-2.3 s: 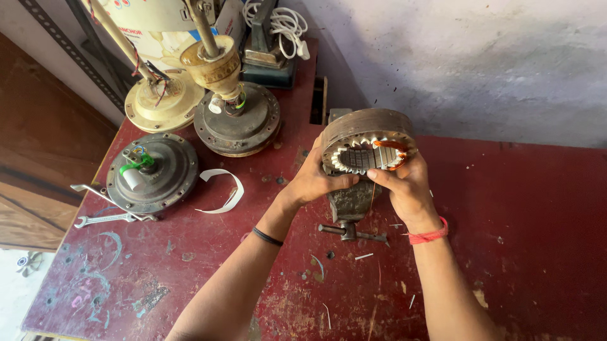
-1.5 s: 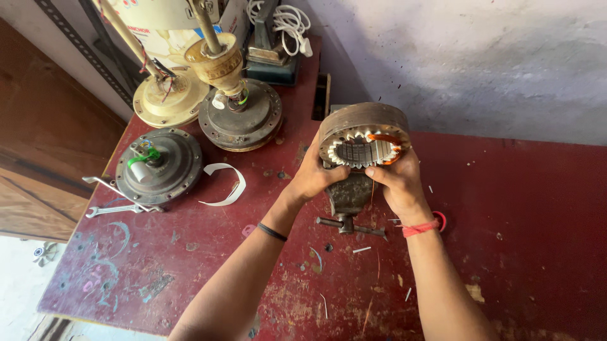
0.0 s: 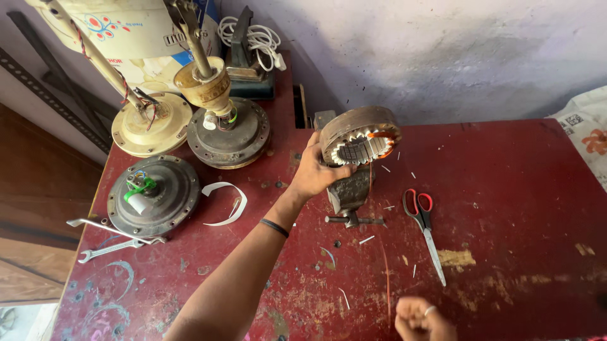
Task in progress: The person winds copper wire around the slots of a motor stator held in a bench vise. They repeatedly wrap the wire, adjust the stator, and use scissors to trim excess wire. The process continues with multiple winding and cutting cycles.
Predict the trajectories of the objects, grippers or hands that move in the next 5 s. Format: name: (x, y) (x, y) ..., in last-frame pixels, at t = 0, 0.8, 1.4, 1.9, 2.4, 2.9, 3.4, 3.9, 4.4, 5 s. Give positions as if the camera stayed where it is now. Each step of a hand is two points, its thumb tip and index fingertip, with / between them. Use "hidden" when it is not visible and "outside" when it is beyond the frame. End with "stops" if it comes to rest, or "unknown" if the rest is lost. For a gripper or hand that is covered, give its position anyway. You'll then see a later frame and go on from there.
thin copper wire strand: (383, 248) (384, 230) (378, 201) (376, 246) (397, 268) (384, 251) (370, 167) (380, 243) (370, 214) (384, 261)
left hand: (352, 171)/(350, 147) (353, 172)/(338, 126) (354, 173)/(345, 137) (354, 169)/(346, 138) (352, 166)/(339, 129) (353, 169)/(340, 129) (352, 166)/(340, 130) (354, 171)/(343, 132) (350, 174)/(321, 143) (369, 206)/(378, 191)
right hand: (396, 316)/(397, 304) (374, 167)/(377, 166) (379, 206)/(380, 208) (398, 308)/(395, 297) (375, 178)/(376, 175) (405, 306)/(404, 298) (370, 174)/(374, 170) (383, 302)/(389, 290) (363, 232)/(382, 207) (386, 285)/(384, 293)

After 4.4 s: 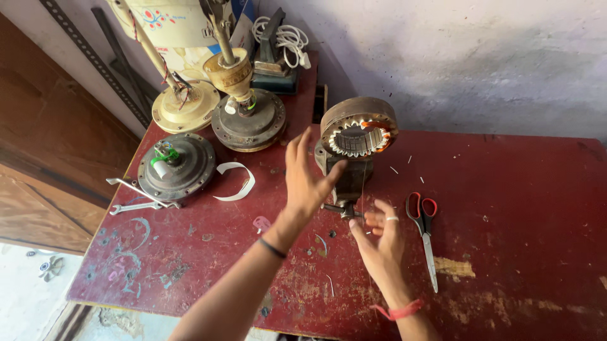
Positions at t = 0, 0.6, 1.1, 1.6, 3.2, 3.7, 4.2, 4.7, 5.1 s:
thin copper wire strand: (363, 208) (368, 254) (359, 247) (357, 249) (363, 281) (359, 284) (353, 256) (366, 217) (388, 285)
left hand: (343, 165)/(317, 132) (358, 197)/(368, 183) (356, 197)/(364, 183) (355, 198)/(364, 182) (358, 299)/(379, 287) (361, 257)/(369, 272) (320, 218)/(326, 205) (334, 202)/(346, 189) (347, 162)/(315, 114)
right hand: (353, 224)/(377, 204) (369, 281)/(368, 289) (357, 267)/(351, 272) (356, 268)/(349, 271) (367, 316)/(365, 314) (362, 307)/(357, 316) (371, 302)/(372, 319) (379, 231)/(388, 232) (352, 169)/(367, 168)

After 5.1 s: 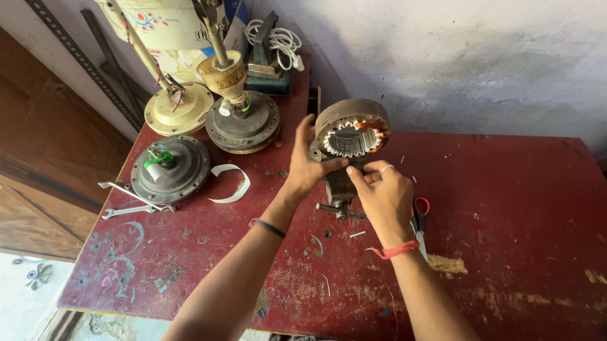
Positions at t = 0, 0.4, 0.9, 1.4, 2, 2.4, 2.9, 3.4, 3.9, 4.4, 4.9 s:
thin copper wire strand: (387, 284) (359, 175) (354, 212) (358, 216) (358, 226) (358, 175) (361, 176) (352, 208) (350, 208) (346, 223) (356, 210)
left hand: (345, 163)/(313, 116) (349, 162)/(341, 132) (348, 163)/(338, 135) (350, 160)/(338, 134) (348, 162)/(340, 136) (352, 161)/(339, 130) (350, 161)/(343, 136) (350, 161)/(341, 133) (361, 163)/(340, 121) stops
right hand: (351, 170)/(365, 169) (354, 175)/(362, 171) (351, 262)/(349, 258) (355, 162)/(367, 155) (353, 285)/(354, 284) (361, 185)/(375, 177) (361, 188)/(361, 188) (346, 252)/(346, 251) (344, 257)/(344, 254) (350, 242)/(349, 239) (363, 214)/(368, 211)

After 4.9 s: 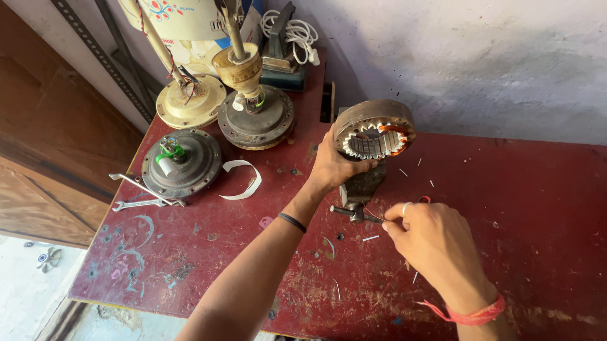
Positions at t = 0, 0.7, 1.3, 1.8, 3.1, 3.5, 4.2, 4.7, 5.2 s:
thin copper wire strand: (376, 216) (380, 240) (376, 211) (374, 207) (365, 214) (365, 223) (371, 216) (379, 215) (380, 207)
left hand: (377, 164)/(360, 124) (362, 170)/(352, 124) (369, 159)/(355, 130) (370, 167)/(354, 130) (363, 165)/(356, 129) (361, 166)/(362, 136) (361, 166)/(360, 129) (360, 167)/(362, 139) (364, 167)/(359, 138)
right hand: (384, 220)/(388, 217) (393, 145)/(400, 150) (383, 152)/(392, 143) (371, 154)/(377, 148) (372, 161)/(376, 156) (367, 155)/(372, 149) (372, 198)/(371, 197) (383, 170)/(382, 170) (381, 178)/(382, 176)

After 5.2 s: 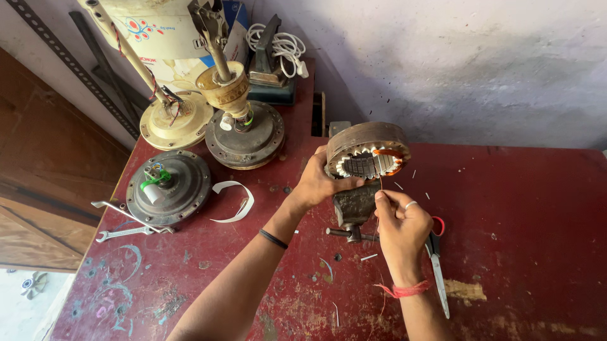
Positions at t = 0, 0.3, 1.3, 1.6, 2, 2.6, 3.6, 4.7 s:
thin copper wire strand: (378, 223) (376, 223) (362, 225) (371, 266) (371, 266) (378, 248) (379, 198) (375, 217)
left hand: (361, 185)/(354, 154) (362, 187)/(356, 152) (358, 189)/(354, 142) (358, 188)/(357, 144) (363, 183)/(341, 145) (380, 217)/(370, 223) (380, 194)/(381, 217) (362, 184)/(346, 144)
right hand: (379, 196)/(380, 193) (378, 194)/(380, 188) (368, 202)/(374, 191) (412, 182)/(429, 157) (393, 187)/(377, 144) (400, 181)/(366, 146) (397, 184)/(376, 156) (381, 183)/(374, 150)

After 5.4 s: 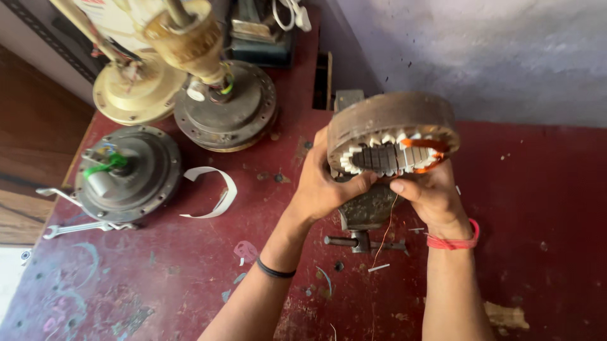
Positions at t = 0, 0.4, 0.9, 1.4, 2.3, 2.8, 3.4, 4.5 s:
thin copper wire strand: (389, 223) (394, 231) (408, 234) (406, 230) (394, 231) (402, 227) (394, 225) (403, 230)
left hand: (373, 180)/(366, 137) (367, 193)/(365, 143) (370, 187)/(373, 143) (375, 187)/(381, 144) (377, 188)/(380, 141) (374, 189)/(378, 143) (376, 192)/(376, 138) (375, 191)/(380, 147)
right hand: (398, 185)/(398, 136) (399, 190)/(418, 138) (414, 191)/(460, 152) (408, 190)/(454, 154) (396, 188)/(404, 137) (403, 190)/(414, 139) (400, 199)/(415, 204) (409, 186)/(445, 105)

